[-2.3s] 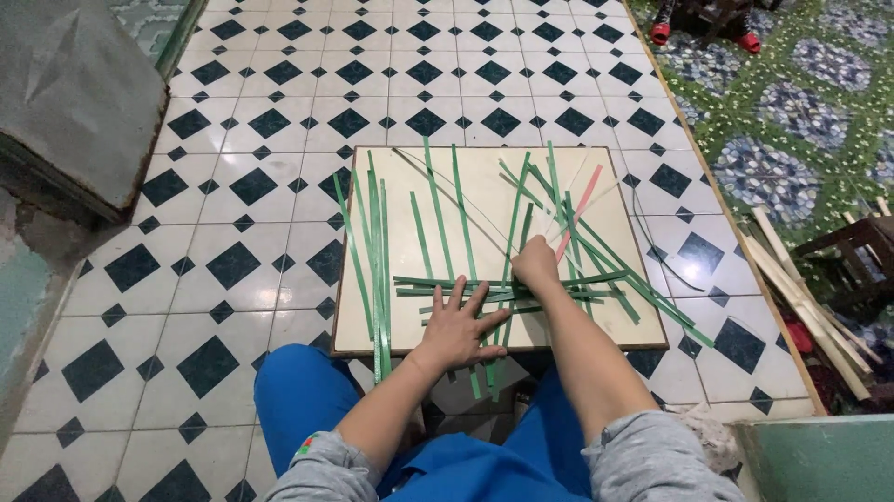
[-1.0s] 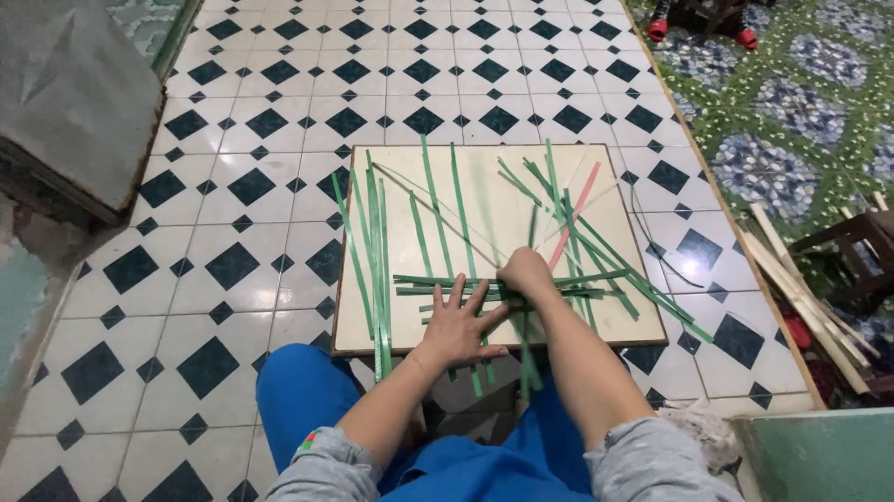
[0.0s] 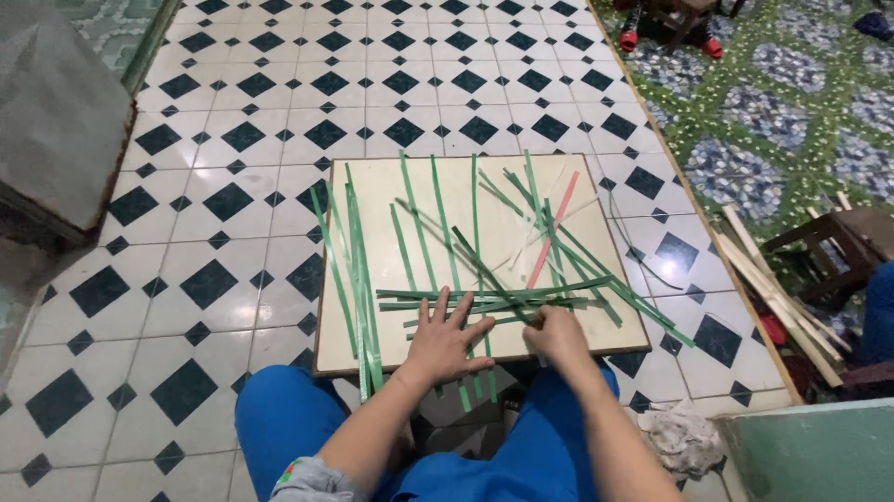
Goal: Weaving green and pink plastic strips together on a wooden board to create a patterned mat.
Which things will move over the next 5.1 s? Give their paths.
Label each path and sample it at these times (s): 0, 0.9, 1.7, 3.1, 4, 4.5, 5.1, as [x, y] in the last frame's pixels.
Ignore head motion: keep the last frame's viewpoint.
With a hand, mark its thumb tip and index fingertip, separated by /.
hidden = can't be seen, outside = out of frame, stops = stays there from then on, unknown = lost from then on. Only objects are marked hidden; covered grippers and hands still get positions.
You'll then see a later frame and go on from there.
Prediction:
long green plastic strip: [514, 304] [537, 244] [509, 208] [537, 232] [576, 286] [511, 294] [502, 276]
right hand: [525, 330]/[537, 326] [552, 267]/[544, 261] [509, 237]/[513, 225] [540, 235]/[536, 234] [577, 291]/[577, 284] [515, 276]/[519, 261] [506, 285]/[505, 263]

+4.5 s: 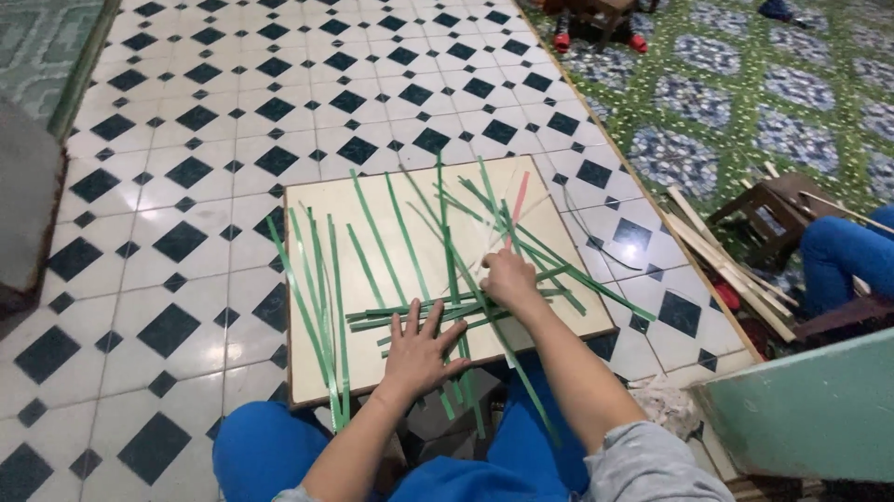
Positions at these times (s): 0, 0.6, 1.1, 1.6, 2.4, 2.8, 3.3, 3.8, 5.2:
long green plastic strip: [482, 300] [471, 283] [586, 304] [515, 324] [536, 356] [501, 362] [565, 314] [475, 259] [456, 330]
green plastic strip: [460, 328] [460, 328] [460, 328] [460, 328] [460, 328] [508, 373] [587, 291] [501, 258] hidden
left hand: [474, 363]/[465, 325] [474, 364]/[467, 325] [477, 364]/[468, 329] [478, 364]/[464, 326] [475, 363]/[463, 327] [471, 365]/[461, 325] [474, 362]/[464, 324] [411, 302]/[382, 278] [417, 335]/[413, 297]
right hand: [483, 282]/[485, 266] [476, 291]/[472, 270] [564, 310]/[549, 300] [498, 320]/[495, 300] [535, 367]/[534, 358] [497, 378]/[504, 344] [566, 317]/[557, 297] [476, 263]/[476, 257] [452, 340]/[456, 323]

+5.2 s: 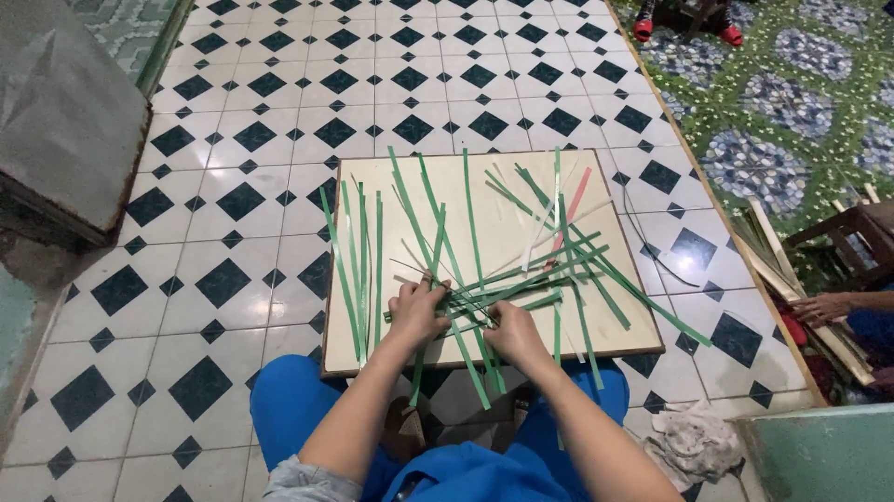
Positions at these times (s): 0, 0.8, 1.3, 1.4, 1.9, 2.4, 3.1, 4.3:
bundle of green plastic strips: [496, 290] [487, 301] [487, 301] [487, 301] [486, 305] [478, 305] [477, 303] [486, 289]
long green plastic strip: [489, 323] [492, 330] [497, 330] [512, 315] [517, 288] [506, 308] [486, 346] hidden
left hand: [448, 322]/[449, 284] [435, 356]/[434, 334] [402, 335]/[388, 321] [360, 330]/[351, 318] [433, 334]/[427, 321] [444, 335]/[440, 311] [419, 316]/[409, 305] [438, 310]/[427, 300]
right hand: [483, 332]/[490, 316] [483, 346]/[491, 327] [493, 344]/[501, 327] [501, 329]/[504, 317] [518, 293]/[511, 283] [497, 329]/[500, 301] [487, 356]/[495, 350] [517, 298]/[509, 297]

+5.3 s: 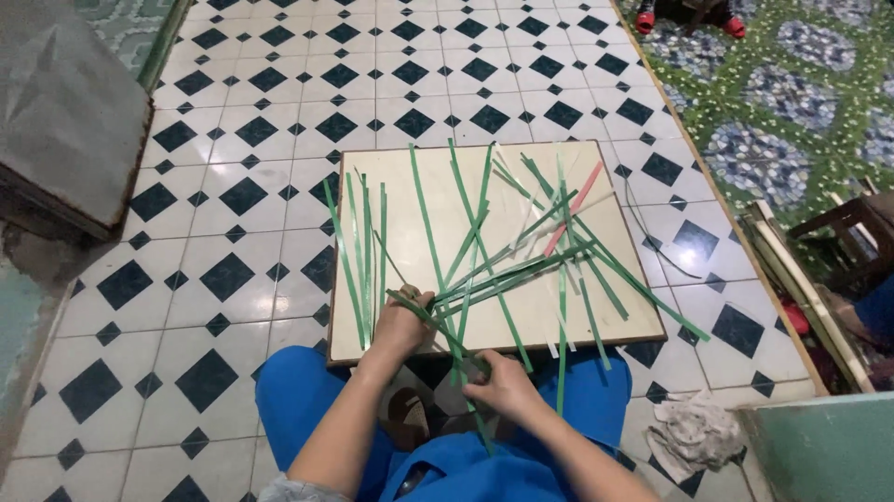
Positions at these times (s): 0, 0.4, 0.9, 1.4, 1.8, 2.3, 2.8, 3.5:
bundle of green plastic strips: [482, 279] [483, 283] [474, 278] [466, 276] [464, 275] [451, 270] [454, 292] [415, 304]
green plastic strip: [485, 258] [485, 258] [485, 258] [485, 258] [485, 258] [488, 275] [455, 313] hidden
left hand: [427, 322]/[433, 295] [437, 313]/[431, 304] [431, 327]/[433, 306] [465, 333]/[440, 307] [449, 334]/[426, 308] [444, 338]/[429, 311] [470, 336]/[455, 323] [423, 342]/[427, 341]
right hand: [463, 389]/[470, 365] [478, 391]/[475, 382] [459, 382]/[459, 367] [437, 368]/[435, 374] [503, 305]/[499, 306] [500, 296]/[494, 287] [463, 339]/[458, 331] [543, 204]/[533, 204]

